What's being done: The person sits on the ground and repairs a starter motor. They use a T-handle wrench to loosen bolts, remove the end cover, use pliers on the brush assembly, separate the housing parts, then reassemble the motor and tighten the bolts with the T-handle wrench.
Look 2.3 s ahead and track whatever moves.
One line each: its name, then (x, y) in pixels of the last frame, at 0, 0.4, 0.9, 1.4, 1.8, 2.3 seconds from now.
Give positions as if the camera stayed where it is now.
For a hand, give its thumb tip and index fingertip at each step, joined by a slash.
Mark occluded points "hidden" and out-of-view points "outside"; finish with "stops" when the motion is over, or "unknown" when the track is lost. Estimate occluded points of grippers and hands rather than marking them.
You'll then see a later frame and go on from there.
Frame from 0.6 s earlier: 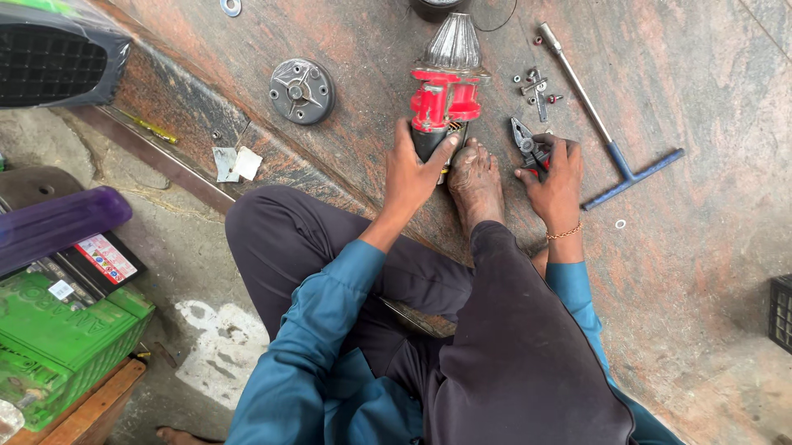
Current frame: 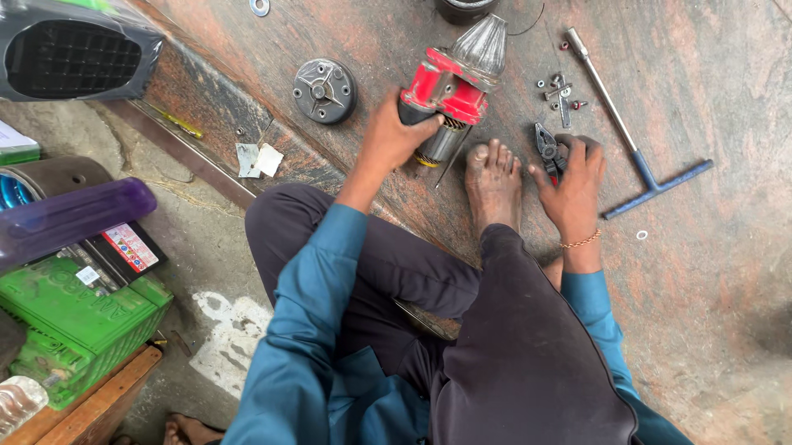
red and silver starter motor: (450, 91) (445, 89) (448, 91) (470, 116) (469, 114) (469, 105)
left hand: (442, 121)/(413, 97) (431, 113)/(401, 72) (427, 118)/(407, 71) (434, 136)/(446, 89) (440, 131)/(442, 81) (443, 117)/(452, 66)
right hand: (529, 168)/(559, 131) (520, 144)/(543, 112) (601, 148)/(625, 133) (616, 128)/(635, 113) (592, 148)/(617, 134) (601, 127)/(622, 126)

